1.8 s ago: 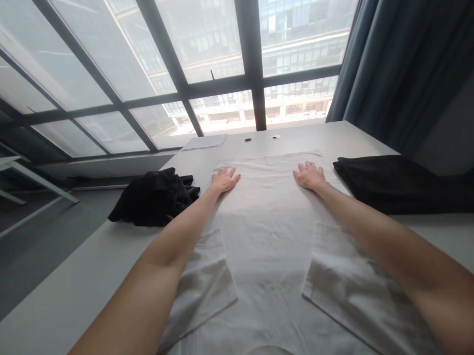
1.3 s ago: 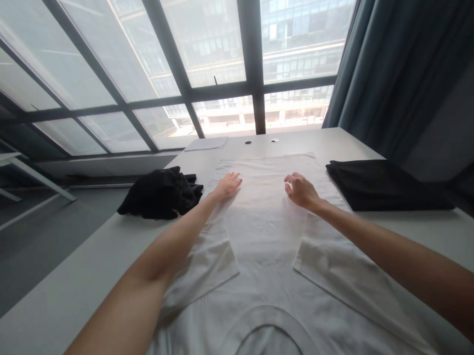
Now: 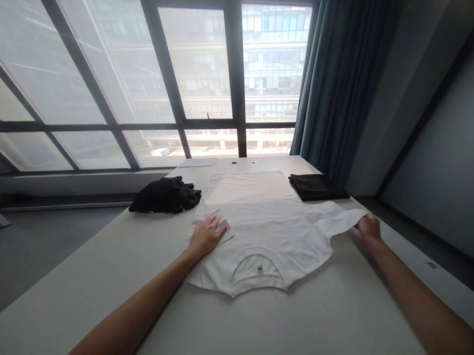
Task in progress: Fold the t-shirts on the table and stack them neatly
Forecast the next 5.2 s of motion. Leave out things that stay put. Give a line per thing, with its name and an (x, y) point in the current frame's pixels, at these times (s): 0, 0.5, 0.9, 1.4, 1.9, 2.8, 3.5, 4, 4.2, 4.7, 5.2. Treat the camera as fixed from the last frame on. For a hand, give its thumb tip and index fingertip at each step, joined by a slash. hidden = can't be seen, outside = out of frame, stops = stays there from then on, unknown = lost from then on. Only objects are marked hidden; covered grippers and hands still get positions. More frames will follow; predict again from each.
white t-shirt: (252, 215) (254, 214) (258, 215) (254, 219) (252, 219) (253, 226) (252, 226) stops
left hand: (224, 228)/(223, 220) (224, 227)/(223, 220) (222, 224)/(224, 224) (111, 240)/(111, 229) (204, 236)/(205, 226) (212, 223)/(213, 216) (218, 231)/(219, 220) (238, 210)/(236, 202) (224, 212)/(223, 204) (243, 181)/(245, 179) (231, 174)/(238, 175)

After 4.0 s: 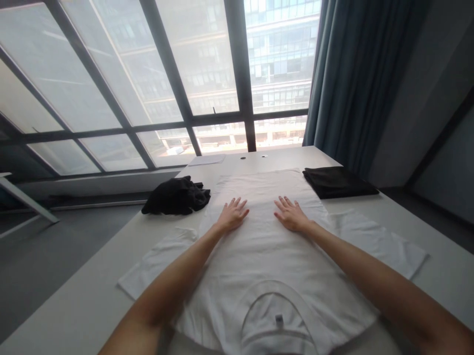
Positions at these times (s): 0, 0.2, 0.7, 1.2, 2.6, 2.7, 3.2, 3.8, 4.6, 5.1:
left hand: (248, 210)/(246, 201) (233, 212)/(232, 204) (252, 178)/(254, 176) (239, 171)/(246, 171) (275, 256)/(277, 236) (273, 255)/(275, 236) (266, 279)/(271, 257) (264, 285)/(270, 260) (269, 280)/(273, 260) (266, 272)/(269, 252)
right hand: (275, 212)/(276, 201) (290, 209)/(291, 201) (269, 174)/(259, 176) (275, 164)/(267, 171) (278, 232)/(270, 228) (276, 242)/(267, 231) (279, 256)/(275, 239) (278, 253)/(274, 237) (277, 256)/(272, 241) (281, 250)/(279, 234)

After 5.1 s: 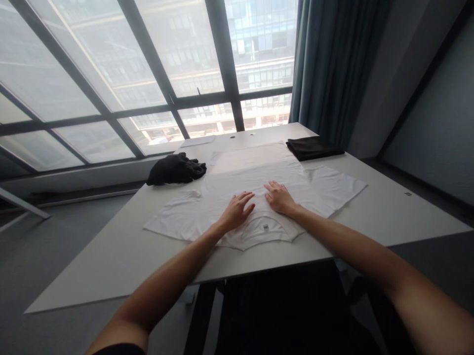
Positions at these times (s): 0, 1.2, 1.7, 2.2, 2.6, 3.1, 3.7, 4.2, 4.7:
left hand: (254, 205)/(256, 195) (255, 208)/(256, 200) (253, 204)/(256, 195) (252, 207)/(254, 196) (256, 211)/(259, 201) (251, 232)/(255, 216) (229, 214)/(229, 203) (248, 191)/(247, 180) (250, 194)/(249, 187)

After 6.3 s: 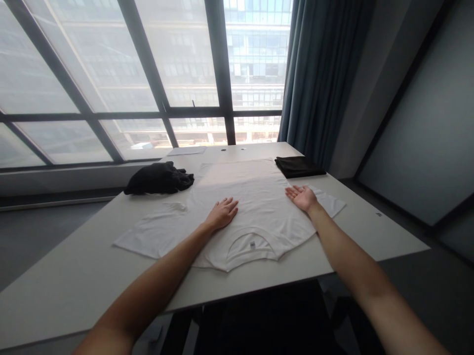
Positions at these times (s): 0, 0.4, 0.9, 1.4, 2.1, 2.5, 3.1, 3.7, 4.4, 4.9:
left hand: (237, 208)/(237, 202) (236, 208)/(237, 202) (237, 209)/(237, 202) (250, 219)/(254, 210) unknown
right hand: (301, 186)/(294, 184) (297, 180)/(286, 179) (290, 195)/(282, 193) (277, 195)/(270, 195) (280, 192)/(277, 192) (286, 193)/(281, 193) (296, 213)/(287, 212) (294, 222)/(284, 219) (279, 231)/(270, 227) (274, 240)/(268, 229)

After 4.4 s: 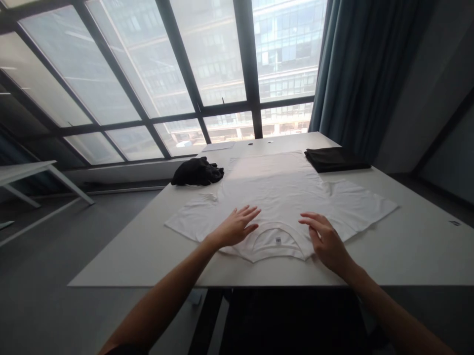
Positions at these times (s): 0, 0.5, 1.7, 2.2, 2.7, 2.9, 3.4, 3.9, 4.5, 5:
white t-shirt: (270, 195) (269, 196) (266, 194) (261, 193) (261, 197) (261, 195) (260, 194) (261, 192) stops
left hand: (260, 227)/(263, 212) (247, 236)/(248, 220) (304, 196)/(312, 190) (324, 205)/(327, 196) (324, 204)/(328, 195) (322, 201)/(326, 192) (320, 184)/(322, 180) (310, 185)/(310, 176) (299, 190)/(301, 175) (328, 202)/(336, 196)
right hand: (307, 229)/(297, 224) (301, 237)/(295, 225) (301, 237)/(294, 225) (320, 218)/(312, 207) (375, 195)/(377, 194) (373, 198)/(377, 197) (358, 176)/(354, 175) (320, 175)/(317, 175) (321, 177)/(315, 177) (318, 182)/(315, 180)

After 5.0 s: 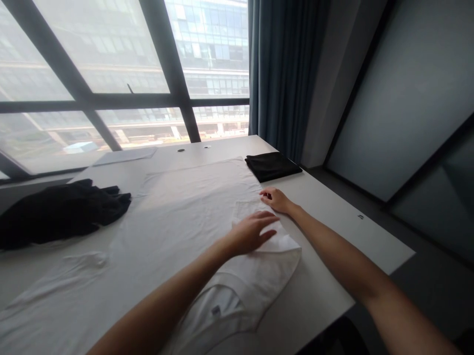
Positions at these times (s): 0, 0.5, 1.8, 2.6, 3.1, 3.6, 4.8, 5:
left hand: (274, 231)/(281, 220) (303, 290)/(309, 252) (246, 249)/(249, 231) (267, 230)/(270, 217) (287, 274)/(299, 250) (289, 273)/(298, 246) (293, 288)/(306, 254) unknown
right hand: (262, 199)/(259, 196) (264, 195)/(264, 198) (264, 197)/(264, 197) (265, 197)/(264, 198) (270, 180)/(258, 191) (287, 176)/(277, 177) (260, 190)/(246, 203) (264, 185)/(256, 189)

